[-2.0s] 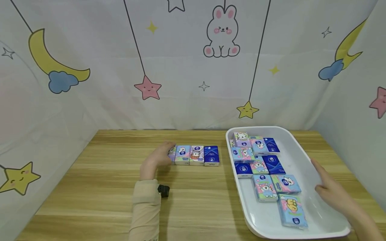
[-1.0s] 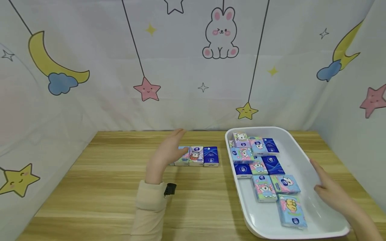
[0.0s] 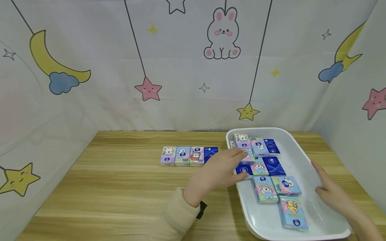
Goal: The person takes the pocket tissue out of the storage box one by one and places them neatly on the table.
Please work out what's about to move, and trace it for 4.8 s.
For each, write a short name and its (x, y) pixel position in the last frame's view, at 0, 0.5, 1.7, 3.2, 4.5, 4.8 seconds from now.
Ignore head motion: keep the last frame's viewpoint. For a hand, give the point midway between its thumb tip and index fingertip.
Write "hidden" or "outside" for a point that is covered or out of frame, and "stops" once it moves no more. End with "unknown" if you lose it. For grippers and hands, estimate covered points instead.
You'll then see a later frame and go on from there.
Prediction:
light blue tissue pack with pink cartoon: (265, 189) (265, 189) (267, 190) (265, 179) (214, 170) (213, 171)
left hand: (243, 163) (261, 179) (263, 195) (261, 177) (211, 167) (209, 168)

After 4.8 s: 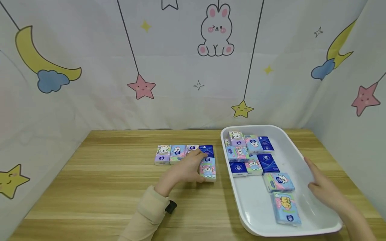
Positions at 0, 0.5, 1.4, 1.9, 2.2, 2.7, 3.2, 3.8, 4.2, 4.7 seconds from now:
left hand: (204, 166) (204, 169) (205, 171) (204, 172) (204, 172) (205, 170) (223, 172) (257, 201) (273, 210) (279, 211)

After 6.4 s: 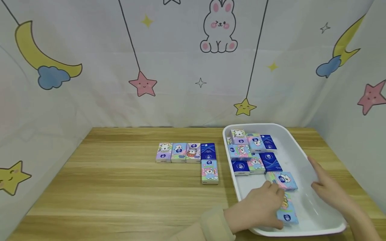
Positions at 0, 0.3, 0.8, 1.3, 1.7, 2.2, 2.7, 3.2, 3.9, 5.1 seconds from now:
light blue tissue pack with yellow cartoon: (285, 209) (280, 203) (268, 194) (257, 186) (246, 179) (226, 174) (207, 168) (195, 167) (193, 170) (194, 171)
left hand: (278, 208) (272, 202) (262, 192) (249, 185) (240, 178) (220, 172) (201, 166) (191, 165) (190, 167) (189, 170)

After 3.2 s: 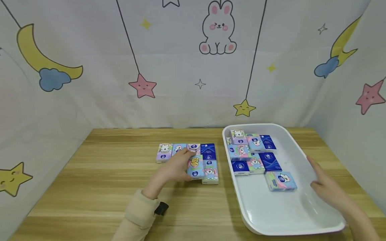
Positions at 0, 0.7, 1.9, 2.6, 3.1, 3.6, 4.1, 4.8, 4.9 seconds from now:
left hand: (191, 165) (190, 168) (189, 170) (194, 169) (210, 161) (240, 169) (264, 179) (276, 178) (278, 179)

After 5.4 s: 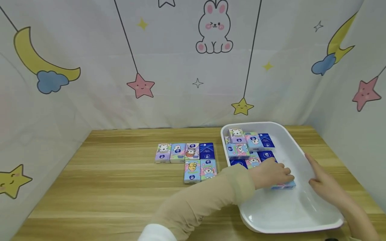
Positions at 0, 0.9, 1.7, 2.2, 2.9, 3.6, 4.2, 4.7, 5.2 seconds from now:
light blue tissue pack with white cartoon: (281, 181) (278, 188) (268, 179) (252, 180) (221, 173) (187, 165) (177, 168) (177, 171) (177, 171)
left hand: (279, 180) (275, 193) (267, 179) (252, 180) (222, 172) (189, 164) (178, 166) (179, 168) (179, 169)

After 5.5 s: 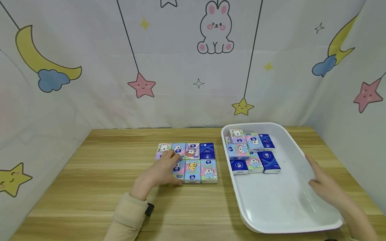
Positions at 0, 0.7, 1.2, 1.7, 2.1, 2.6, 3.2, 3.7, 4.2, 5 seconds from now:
pastel tissue pack with pink cartoon: (238, 151) (238, 151) (238, 151) (238, 151) (239, 151) (241, 153) (242, 154) (230, 158) (206, 160) (177, 166)
left hand: (179, 169) (185, 167) (217, 157) (235, 151) (233, 150) (235, 152) (235, 153) (224, 157) (201, 161) (173, 168)

